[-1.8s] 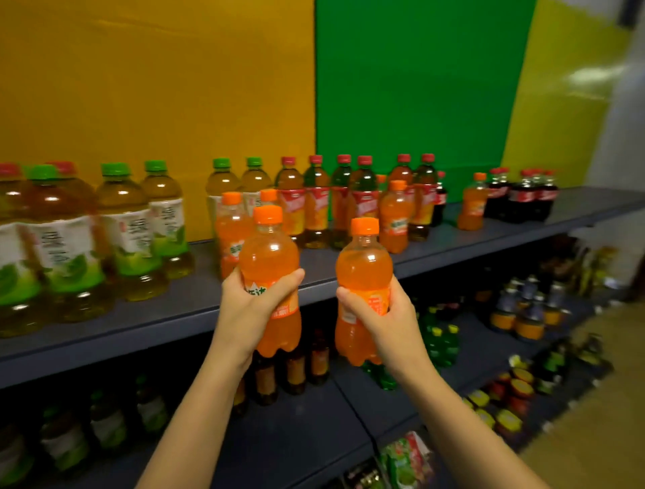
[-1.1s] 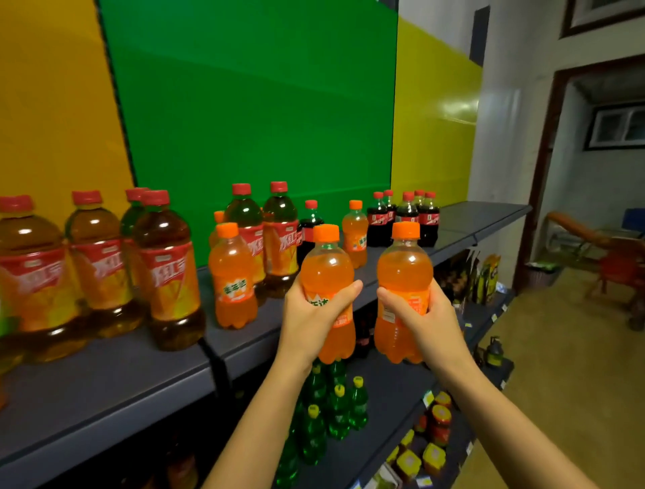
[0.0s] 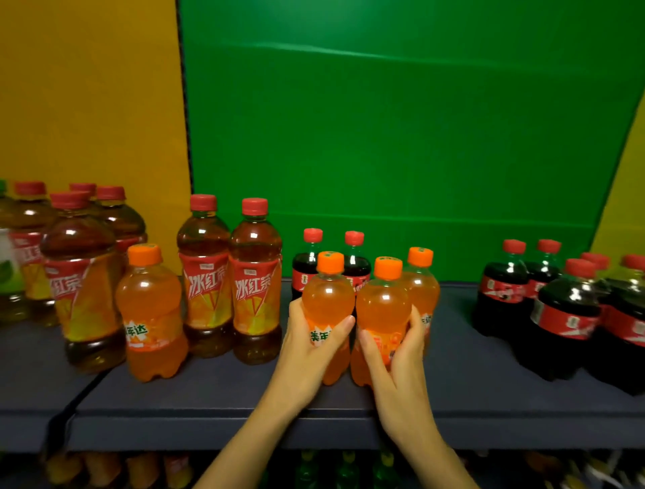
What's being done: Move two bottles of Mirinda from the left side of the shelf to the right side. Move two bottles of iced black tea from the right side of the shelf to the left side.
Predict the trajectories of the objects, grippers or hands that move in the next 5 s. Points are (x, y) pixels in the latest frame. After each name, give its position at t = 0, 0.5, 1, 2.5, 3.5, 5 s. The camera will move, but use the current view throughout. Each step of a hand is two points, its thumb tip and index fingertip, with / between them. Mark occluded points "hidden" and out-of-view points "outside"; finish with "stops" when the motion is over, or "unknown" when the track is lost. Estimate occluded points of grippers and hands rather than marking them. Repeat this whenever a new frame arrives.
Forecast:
red-capped iced black tea bottle: (207, 276) (207, 276) (207, 276) (214, 290) (161, 328) outside
red-capped iced black tea bottle: (256, 281) (256, 281) (256, 281) (271, 291) (270, 302) (20, 273)
left hand: (355, 322)/(329, 294) (346, 323)/(325, 295) (224, 260)/(189, 222) (242, 234)/(212, 214) (200, 284)/(128, 244) outside
right hand: (361, 326)/(402, 294) (363, 338)/(407, 295) (258, 297)/(281, 249) (235, 294)/(280, 256) (234, 310)/(267, 267) outside/(57, 243)

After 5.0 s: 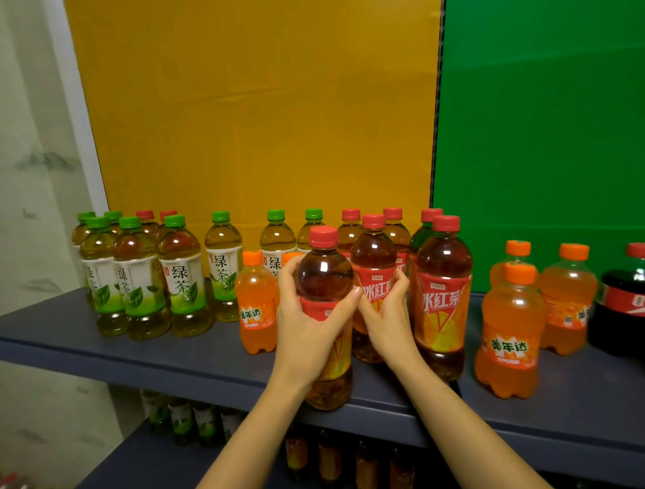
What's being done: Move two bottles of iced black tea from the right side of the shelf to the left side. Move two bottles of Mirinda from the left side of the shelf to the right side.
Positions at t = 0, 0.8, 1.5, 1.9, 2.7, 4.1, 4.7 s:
red-capped iced black tea bottle: (324, 319) (359, 298) (361, 305) stops
orange Mirinda bottle: (257, 302) (257, 302) (255, 302) (229, 315) outside (595, 336) (594, 335)
orange Mirinda bottle: (288, 292) (288, 292) (295, 305) (277, 325) outside outside outside
left hand: (362, 291)/(322, 250) (357, 267)/(340, 237) (275, 302)/(268, 276) (248, 310)/(252, 287) outside outside/(579, 288) outside
right hand: (349, 287)/(388, 261) (359, 301)/(374, 256) (263, 301)/(304, 272) (241, 312)/(274, 295) outside outside outside

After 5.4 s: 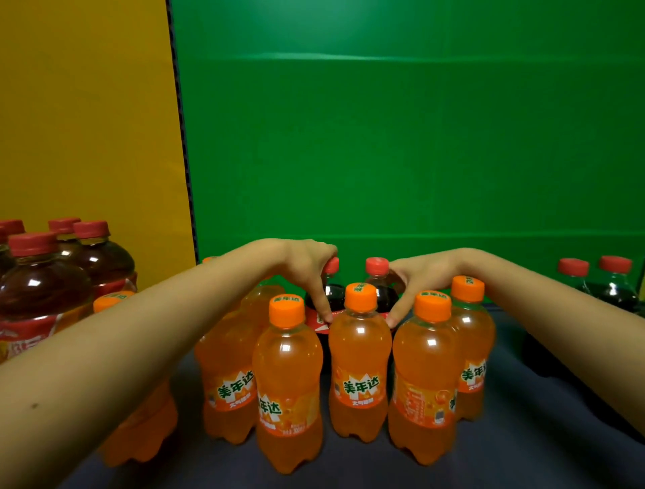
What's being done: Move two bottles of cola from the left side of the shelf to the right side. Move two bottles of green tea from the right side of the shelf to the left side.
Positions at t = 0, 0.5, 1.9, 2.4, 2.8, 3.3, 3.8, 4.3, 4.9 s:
small red-capped cola bottle: (324, 313) (336, 287) outside (630, 371) (585, 347) (598, 352) outside hidden hidden
small red-capped cola bottle: (381, 308) (388, 285) outside outside outside outside outside hidden hidden
left hand: (334, 315)/(331, 271) (346, 286)/(338, 240) outside outside/(623, 306) (603, 319)/(558, 284) (598, 339)/(539, 287) (421, 468)/(379, 457) unknown
right hand: (388, 315)/(364, 301) (383, 289)/(366, 263) outside outside outside outside (556, 428)/(546, 408) outside outside

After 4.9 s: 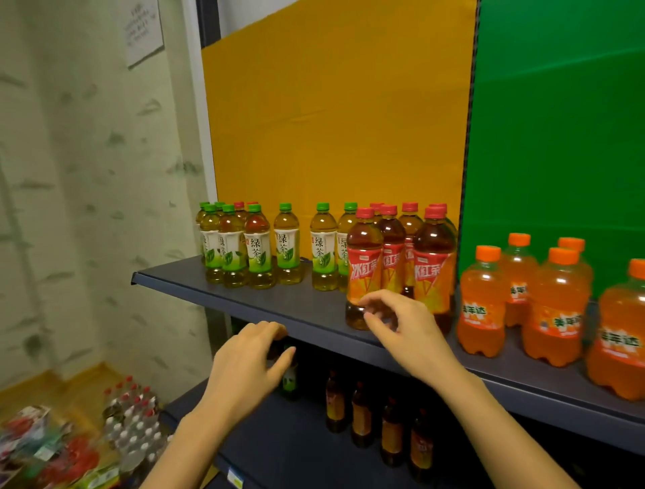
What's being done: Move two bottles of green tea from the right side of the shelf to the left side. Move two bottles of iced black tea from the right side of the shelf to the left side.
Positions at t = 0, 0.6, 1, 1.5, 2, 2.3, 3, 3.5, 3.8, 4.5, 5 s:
green tea bottle: (324, 247) (324, 247) (324, 247) (323, 246) (318, 248) (303, 245) (172, 236) (161, 237) (172, 239) stops
green tea bottle: (348, 247) (348, 247) (348, 247) (345, 245) (360, 249) (349, 248) (221, 234) (182, 237) (193, 241) stops
left hand: (296, 348)/(289, 333) (291, 279)/(283, 254) (325, 261)/(311, 234) (333, 260)/(328, 247) (328, 261)/(321, 248) (310, 255)/(310, 243) (184, 239)/(184, 232) (173, 242)/(167, 234) (184, 244)/(179, 236) (165, 226)/(157, 214) (204, 183)/(208, 171)
right hand: (365, 313)/(356, 303) (306, 258)/(320, 233) (326, 248)/(349, 220) (330, 254)/(349, 227) (335, 262)/(366, 250) (325, 259)/(351, 248) (195, 243)/(222, 226) (163, 246)/(192, 229) (176, 248)/(204, 235) (167, 252)/(185, 229) (231, 183)/(227, 178)

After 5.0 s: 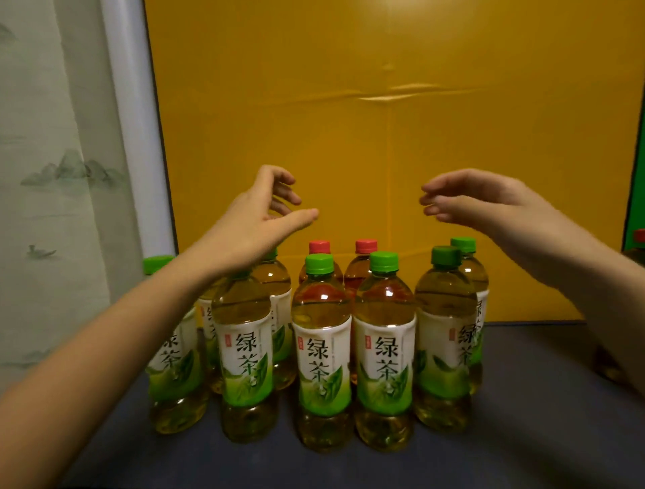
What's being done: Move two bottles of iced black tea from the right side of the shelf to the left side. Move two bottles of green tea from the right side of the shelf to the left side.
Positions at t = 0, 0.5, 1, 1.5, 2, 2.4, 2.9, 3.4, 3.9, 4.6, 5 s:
red-capped iced black tea bottle: (316, 277) (323, 281) (325, 282) (325, 247) (340, 120) (422, 87) outside outside outside (630, 328) (628, 326)
red-capped iced black tea bottle: (362, 277) (360, 278) (361, 277) (374, 239) (404, 122) (577, 67) outside outside outside outside outside
left hand: (323, 206)/(302, 176) (335, 271)/(329, 242) (320, 283)/(326, 264) (343, 224)/(332, 194) (376, 52)/(344, 30) outside outside outside outside outside/(624, 251) outside/(601, 279)
right hand: (433, 202)/(416, 190) (378, 270)/(361, 258) (378, 295)/(357, 281) (365, 228)/(356, 207) (370, 94)/(402, 56) outside outside outside outside outside outside

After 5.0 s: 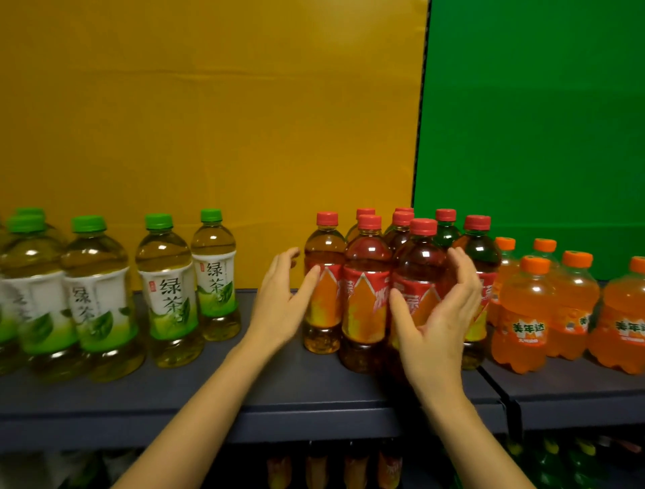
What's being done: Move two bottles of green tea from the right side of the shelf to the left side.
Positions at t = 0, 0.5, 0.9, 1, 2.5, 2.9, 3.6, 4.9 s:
green tea bottle: (167, 290) (167, 290) (175, 288) (178, 286) (168, 273) (168, 273) (168, 273) hidden
green tea bottle: (216, 275) (216, 275) (213, 275) (214, 275) (92, 264) stops
green tea bottle: (40, 300) (40, 300) (40, 300) (40, 300) (40, 300) (41, 300) (135, 301) (133, 296)
green tea bottle: (101, 299) (101, 299) (101, 299) (101, 299) (101, 299) (102, 298) (213, 302) (181, 291)
left hand: (317, 264)/(302, 245) (171, 324)/(135, 286) (192, 329)/(154, 292) (194, 327)/(161, 289) (46, 334)/(32, 318) (68, 334)/(66, 306) (159, 340)/(160, 305) (14, 315)/(43, 321)
right hand: (395, 286)/(446, 247) (241, 301)/(254, 266) (197, 304)/(222, 279) (199, 305)/(223, 282) (106, 319)/(136, 276) (59, 338)/(126, 281) (191, 343)/(223, 297) (142, 326)/(131, 323)

